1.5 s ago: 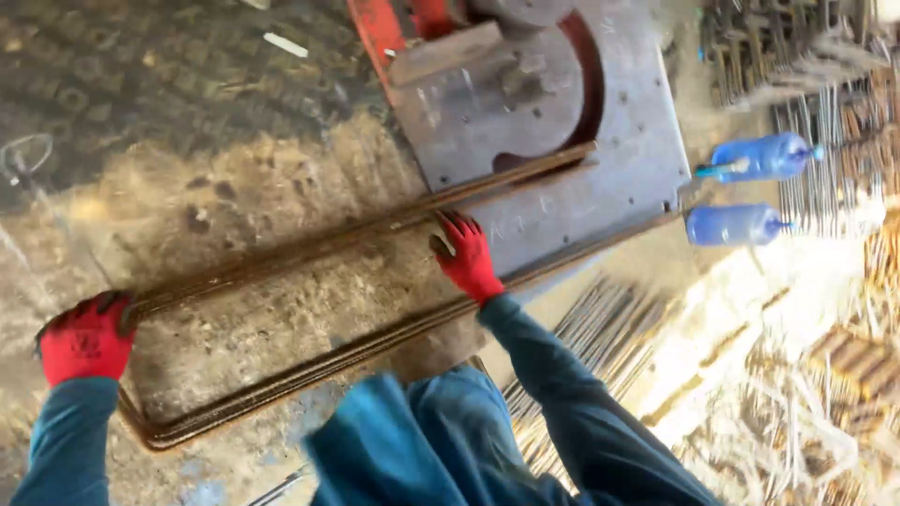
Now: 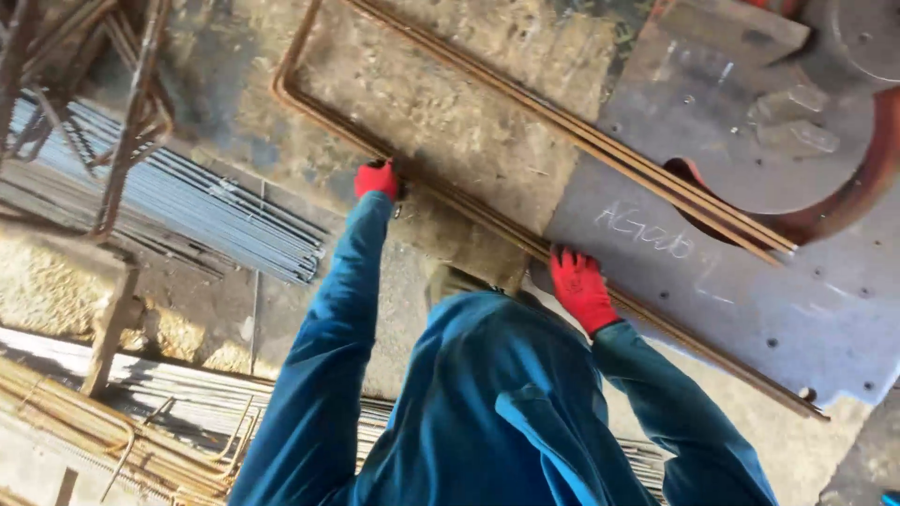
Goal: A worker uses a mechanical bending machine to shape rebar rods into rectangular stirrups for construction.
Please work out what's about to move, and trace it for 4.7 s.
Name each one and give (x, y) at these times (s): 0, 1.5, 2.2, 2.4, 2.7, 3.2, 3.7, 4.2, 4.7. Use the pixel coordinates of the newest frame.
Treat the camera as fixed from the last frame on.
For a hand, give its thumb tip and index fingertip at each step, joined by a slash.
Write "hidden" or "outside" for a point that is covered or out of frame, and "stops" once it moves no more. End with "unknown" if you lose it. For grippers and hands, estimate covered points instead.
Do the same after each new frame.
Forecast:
bundle of U-shaped rusty rebar rods: (541, 112) (533, 111) (531, 103) (542, 112) (534, 111) (519, 97) (494, 82) (514, 92) (506, 82)
left hand: (391, 156)/(387, 166) (418, 164)/(410, 179) (430, 153)/(411, 169) (425, 169)/(407, 179) (414, 170)/(403, 180) (408, 159)/(400, 174) (305, 80)/(296, 86) (302, 133)/(305, 145) (276, 56)/(282, 74)
right hand: (554, 273)/(554, 250) (574, 290)/(584, 272) (598, 244)/(613, 212) (620, 192)/(643, 141) (625, 180)/(641, 152) (546, 284)/(561, 245) (562, 282)/(554, 265) (568, 316)/(569, 325) (552, 248)/(549, 241)

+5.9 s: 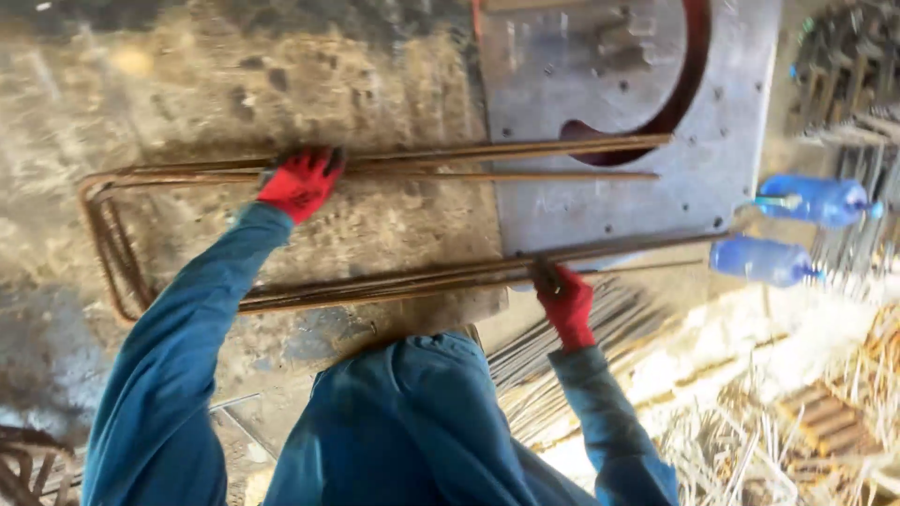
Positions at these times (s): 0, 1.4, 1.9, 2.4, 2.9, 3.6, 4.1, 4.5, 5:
bundle of U-shaped rusty rebar rods: (387, 162) (423, 156) (428, 156) (478, 94) (484, 76) (457, 96) (448, 89) (465, 76) (474, 91)
left hand: (333, 176)/(341, 158) (311, 180)/(250, 123) (423, 284)/(434, 273) (474, 237)/(477, 220) (476, 218)/(476, 200) (496, 210)/(486, 204) (482, 221)/(479, 205) (489, 229)/(492, 215) (510, 231)/(508, 220)
right hand: (536, 276)/(545, 281) (596, 149)/(590, 129) (604, 159)/(598, 145) (661, 63)/(662, 55) (673, 33)/(664, 8) (670, 39)/(654, 35) (684, 49)/(684, 35) (675, 46)/(672, 24) (677, 53)/(683, 11)

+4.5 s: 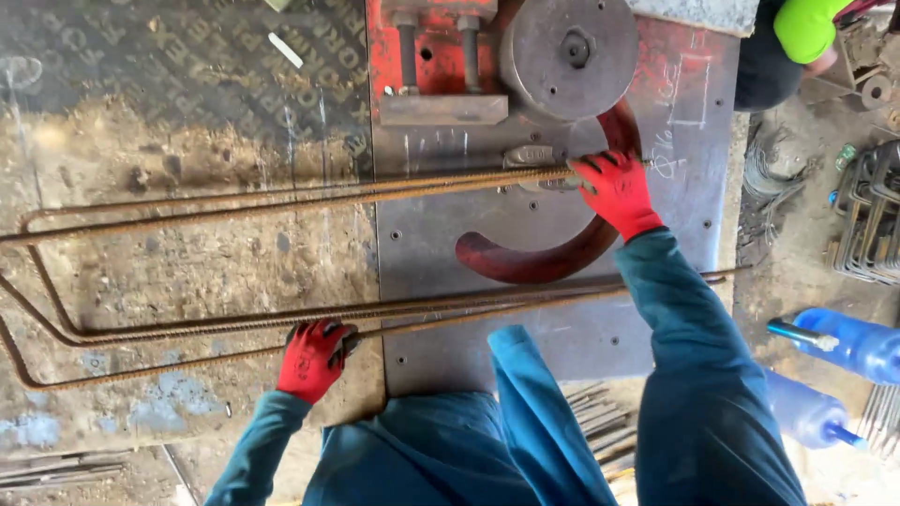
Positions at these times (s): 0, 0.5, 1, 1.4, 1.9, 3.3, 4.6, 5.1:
bundle of U-shaped rusty rebar rods: (337, 195) (341, 211) (338, 230) (311, 219) (187, 225) (186, 218) (195, 214) (288, 196)
left hand: (346, 344)/(351, 330) (374, 348)/(375, 337) (226, 344)/(201, 333) (116, 366)/(101, 362) (33, 329)/(2, 318) (67, 324)/(63, 305) (86, 295)/(93, 292) (113, 300)/(104, 276)
right hand: (583, 187)/(573, 168) (567, 198)/(567, 161) (461, 337)/(457, 304) (231, 338)/(212, 302) (107, 245)/(77, 213) (67, 238)/(36, 212) (55, 234)/(33, 218) (216, 332)/(191, 287)

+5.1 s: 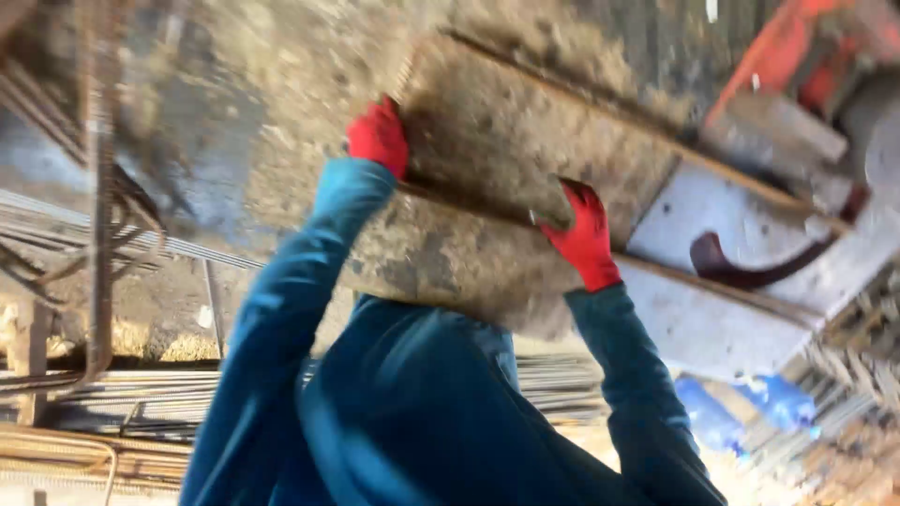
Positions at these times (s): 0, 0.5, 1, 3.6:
bundle of U-shaped rusty rebar rods: (647, 126) (625, 150) (648, 143) (655, 127)
left hand: (389, 134)/(383, 102) (380, 138)/(356, 134) (377, 111)/(360, 95) (395, 65)/(374, 41)
right hand: (542, 225)/(555, 178) (603, 283)/(615, 268) (704, 303)/(712, 291) (712, 299)/(712, 299)

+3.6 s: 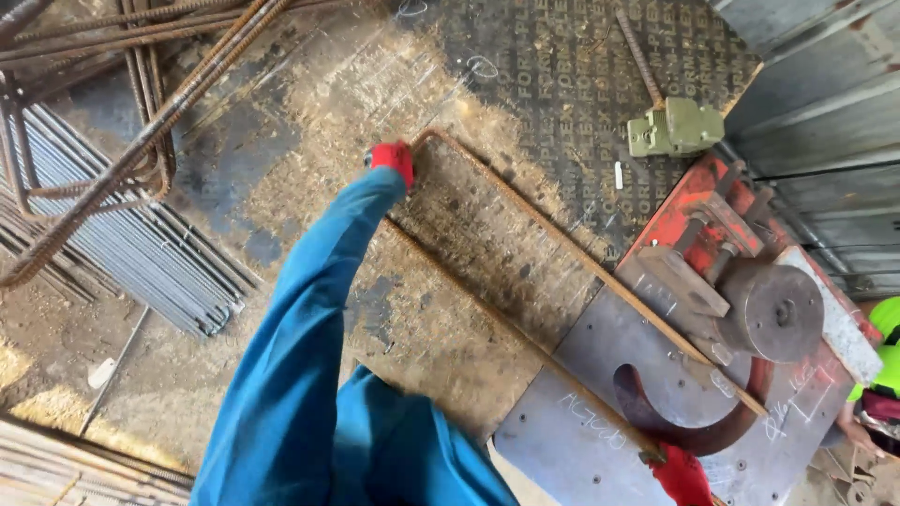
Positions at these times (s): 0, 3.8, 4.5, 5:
bundle of U-shaped rusty rebar rods: (584, 260) (549, 194) (603, 244) (628, 264)
left hand: (406, 167)/(397, 152) (432, 143)/(420, 138) (606, 413)/(619, 398) (619, 409)/(612, 401)

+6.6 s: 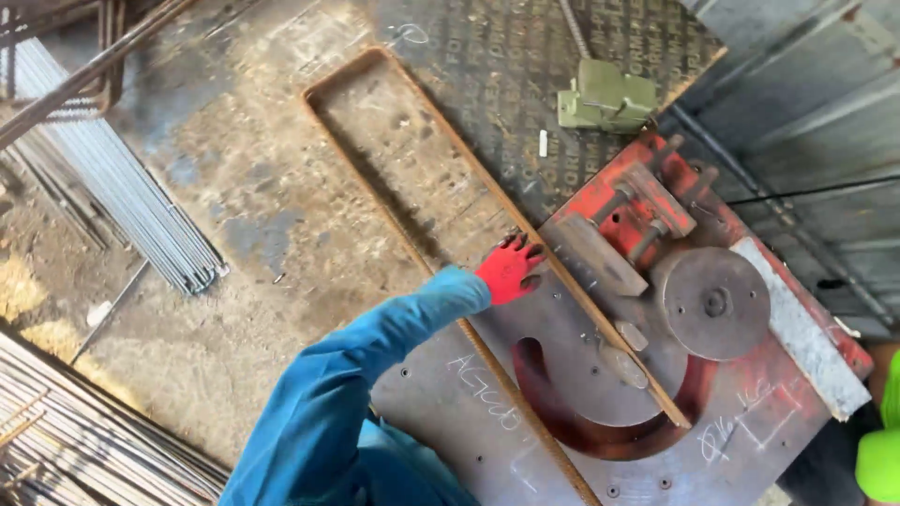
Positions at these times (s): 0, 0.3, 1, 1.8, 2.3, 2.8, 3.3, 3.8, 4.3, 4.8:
bundle of U-shaped rusty rebar rods: (527, 232) (530, 223) (491, 233) (523, 227) (543, 237) (545, 238) (542, 237) (544, 239) (541, 237) (528, 219)
left hand: (538, 283)/(543, 259) (467, 261)/(466, 238) unknown

